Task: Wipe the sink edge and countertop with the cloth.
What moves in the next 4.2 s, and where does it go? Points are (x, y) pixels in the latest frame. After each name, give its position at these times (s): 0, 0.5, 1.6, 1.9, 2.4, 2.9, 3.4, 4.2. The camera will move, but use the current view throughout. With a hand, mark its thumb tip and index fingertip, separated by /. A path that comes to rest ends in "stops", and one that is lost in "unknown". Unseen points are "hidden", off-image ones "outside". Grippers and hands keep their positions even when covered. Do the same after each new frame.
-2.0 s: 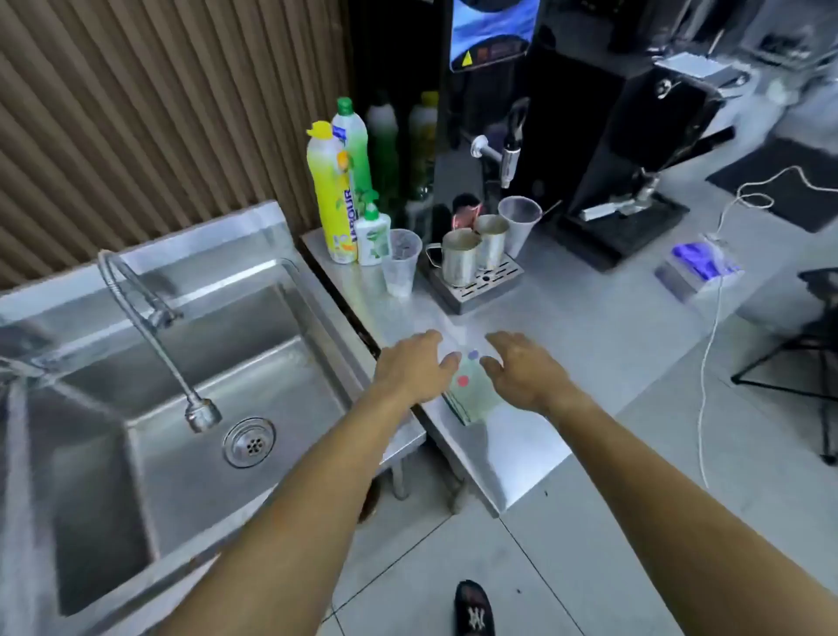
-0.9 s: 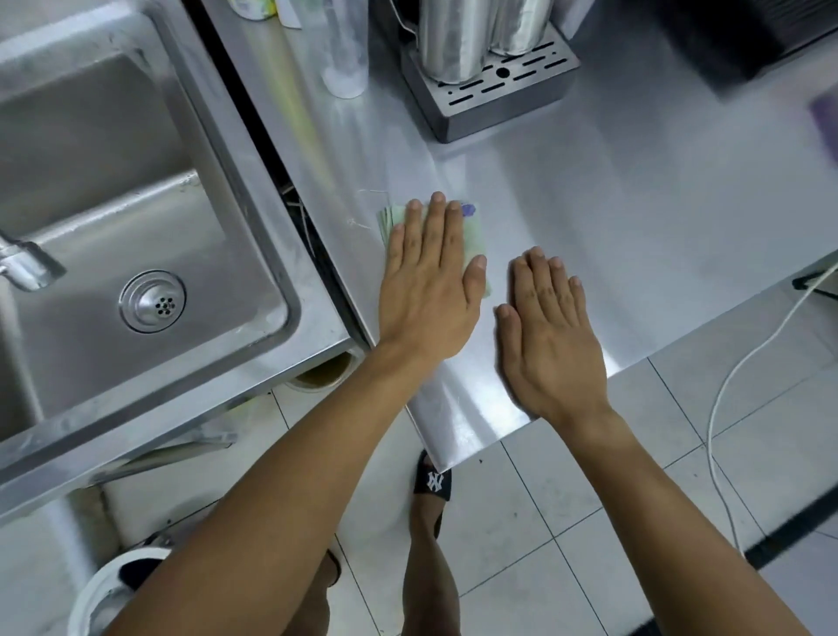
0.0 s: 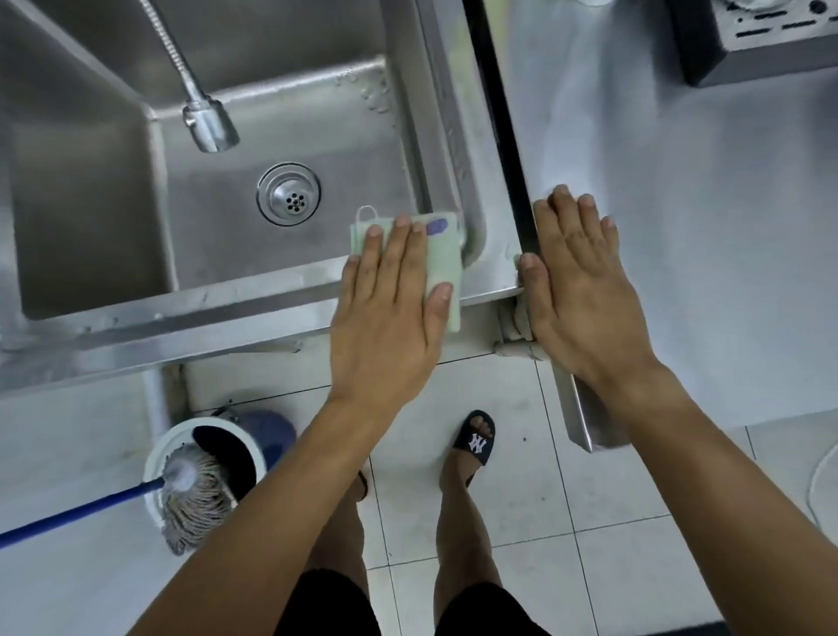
light green cloth: (407, 270) (402, 283) (277, 302) (329, 295) (248, 312) (212, 323) (101, 339) (19, 357)
left hand: (435, 284)/(408, 230) (424, 306)/(408, 252) (299, 312)/(277, 265) (347, 306)/(335, 258) (262, 326)/(254, 277) (225, 344)/(217, 292) (111, 351)/(111, 303) (25, 369)/(24, 322)
right hand: (538, 256)/(553, 200) (522, 253)/(534, 195) (505, 259)/(516, 197) (410, 275)/(414, 224) (346, 293)/(344, 247) (302, 310)/(297, 260) (236, 329)/(226, 283) (157, 345)/(146, 298)

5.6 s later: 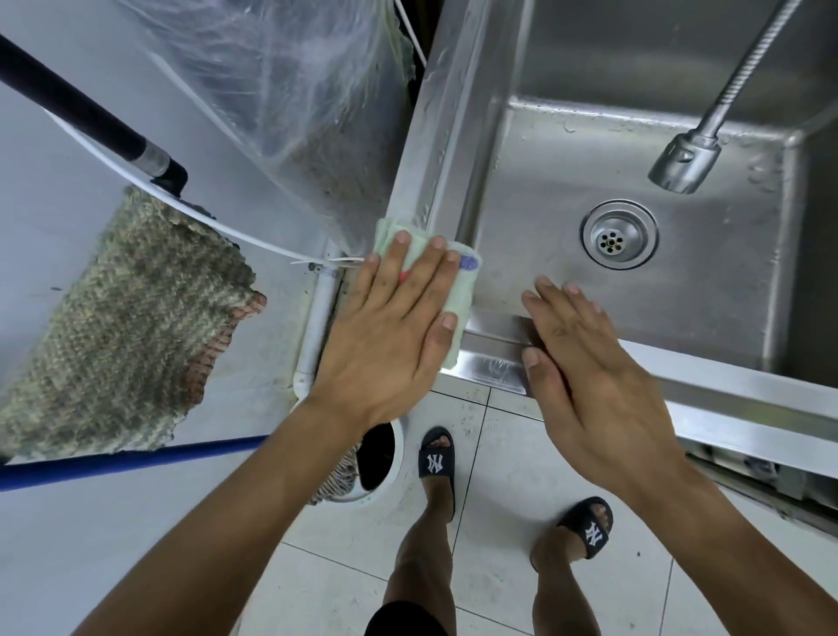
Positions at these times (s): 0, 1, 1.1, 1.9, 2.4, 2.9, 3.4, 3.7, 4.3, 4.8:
light green cloth: (422, 290) (423, 209) (425, 198) (460, 90) (475, 46) (469, 77) (474, 74) (482, 4) outside outside
left hand: (443, 313)/(445, 254) (416, 305)/(381, 248) (420, 301)/(383, 242) (441, 274)/(398, 221) (442, 260)/(401, 214) (439, 250)/(400, 199) (455, 197)/(432, 143) (464, 180)/(437, 133) (472, 146)/(447, 89) (475, 146)/(451, 87)
right hand: (534, 352)/(530, 294) (422, 248)/(375, 206) (422, 232)/(377, 192) (429, 120)/(415, 74) (440, 68)/(426, 27) (436, 106)/(417, 61) (454, 114)/(425, 71) (450, 31)/outside (470, 19)/outside outside

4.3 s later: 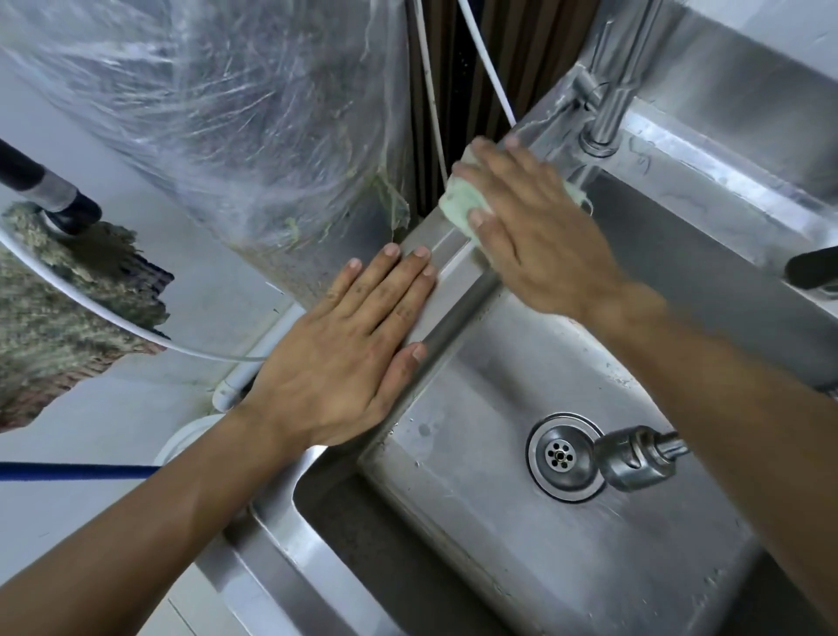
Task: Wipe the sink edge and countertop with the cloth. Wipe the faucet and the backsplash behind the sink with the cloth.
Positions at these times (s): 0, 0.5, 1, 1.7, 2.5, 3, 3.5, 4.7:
light green cloth: (511, 201) (542, 150) (540, 125) (548, 119) (552, 106) (558, 152) (546, 110) outside
left hand: (414, 341)/(420, 266) (417, 342)/(425, 267) (464, 285)/(474, 219) (465, 273)/(483, 213) (463, 273)/(486, 211) (463, 273)/(477, 201) (464, 276)/(484, 215) (552, 201)/(575, 141)
right hand: (477, 210)/(461, 163) (508, 139)/(523, 95) (513, 129)/(524, 83) (507, 129)/(538, 85) (519, 109)/(545, 70) (523, 155)/(543, 98) (512, 107)/(530, 68) (643, 23)/outside

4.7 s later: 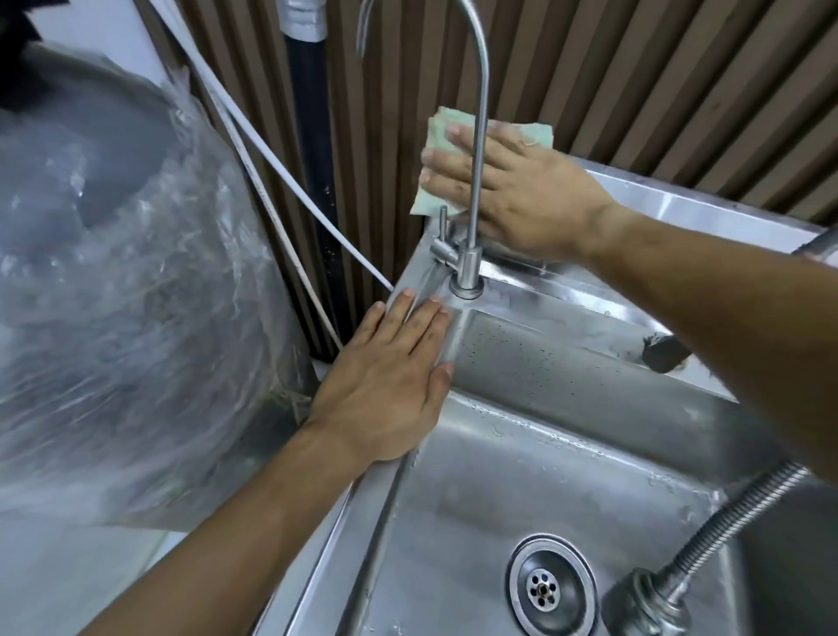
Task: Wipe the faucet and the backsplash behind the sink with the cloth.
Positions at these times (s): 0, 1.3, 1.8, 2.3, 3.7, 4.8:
light green cloth: (479, 163) hidden hidden (469, 198) (587, 194) (581, 316)
left hand: (448, 356)/(448, 298) (449, 357)/(447, 298) (447, 360)/(447, 300) (450, 358)/(447, 298) (453, 320)/(450, 272) (447, 322)/(445, 277)

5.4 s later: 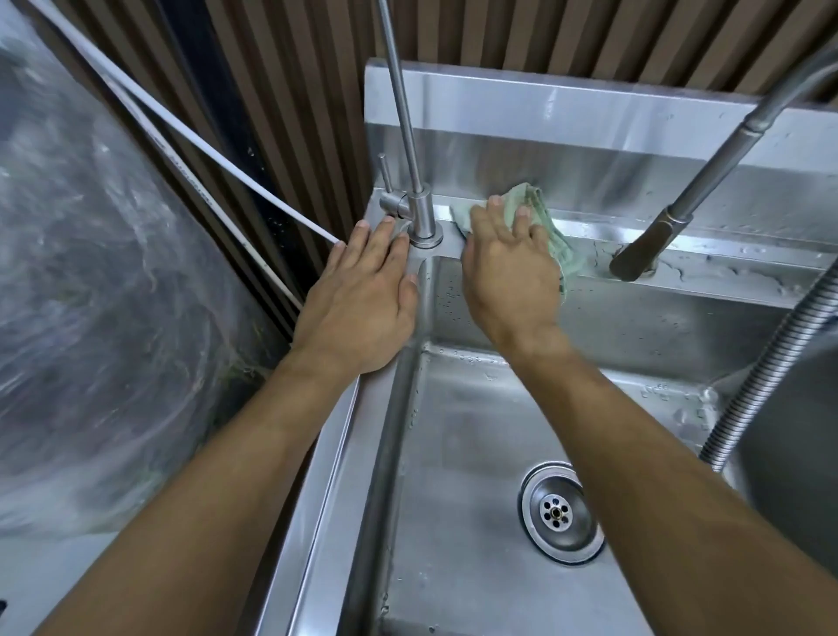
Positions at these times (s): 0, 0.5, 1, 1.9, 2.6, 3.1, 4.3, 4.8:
light green cloth: (517, 233) (489, 155) (386, 156) (470, 166) (642, 97) (628, 111) (493, 237) (500, 229)
left hand: (410, 272)/(401, 229) (408, 272)/(400, 230) (406, 273)/(397, 234) (408, 274)/(396, 232) (504, 254)/(509, 200) (509, 260)/(503, 208) (414, 275)/(402, 231) (413, 275)/(399, 233)
right hand: (476, 239)/(485, 216) (466, 226)/(449, 161) (417, 213)/(365, 179) (460, 212)/(427, 163) (621, 97)/(688, 67) (592, 133)/(631, 73) (455, 229)/(484, 192) (477, 243)/(479, 215)

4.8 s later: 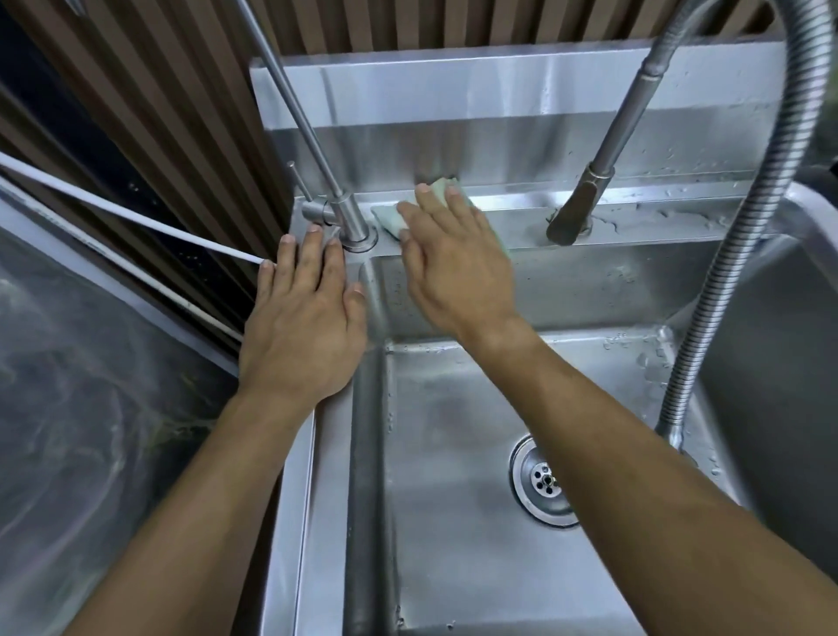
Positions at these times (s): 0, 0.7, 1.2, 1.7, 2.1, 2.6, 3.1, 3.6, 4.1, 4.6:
light green cloth: (432, 216) (509, 227) (449, 230) (312, 263) (300, 234) (522, 289) (751, 72) (699, 75) (667, 74) (742, 77)
left hand: (352, 282)/(329, 240) (353, 282)/(330, 243) (332, 306)/(318, 263) (337, 435)/(307, 364) (335, 435)/(308, 361) (411, 386)/(383, 325) (499, 226)/(481, 166) (494, 230)/(482, 187) (491, 226)/(479, 189) (527, 231)/(521, 182)
right hand: (411, 235)/(409, 205) (480, 218)/(505, 183) (414, 237)/(411, 216) (284, 288)/(270, 255) (272, 250)/(273, 245) (540, 280)/(513, 242) (732, 100)/(754, 51) (628, 110)/(682, 22) (636, 100)/(649, 32) (723, 92)/(757, 14)

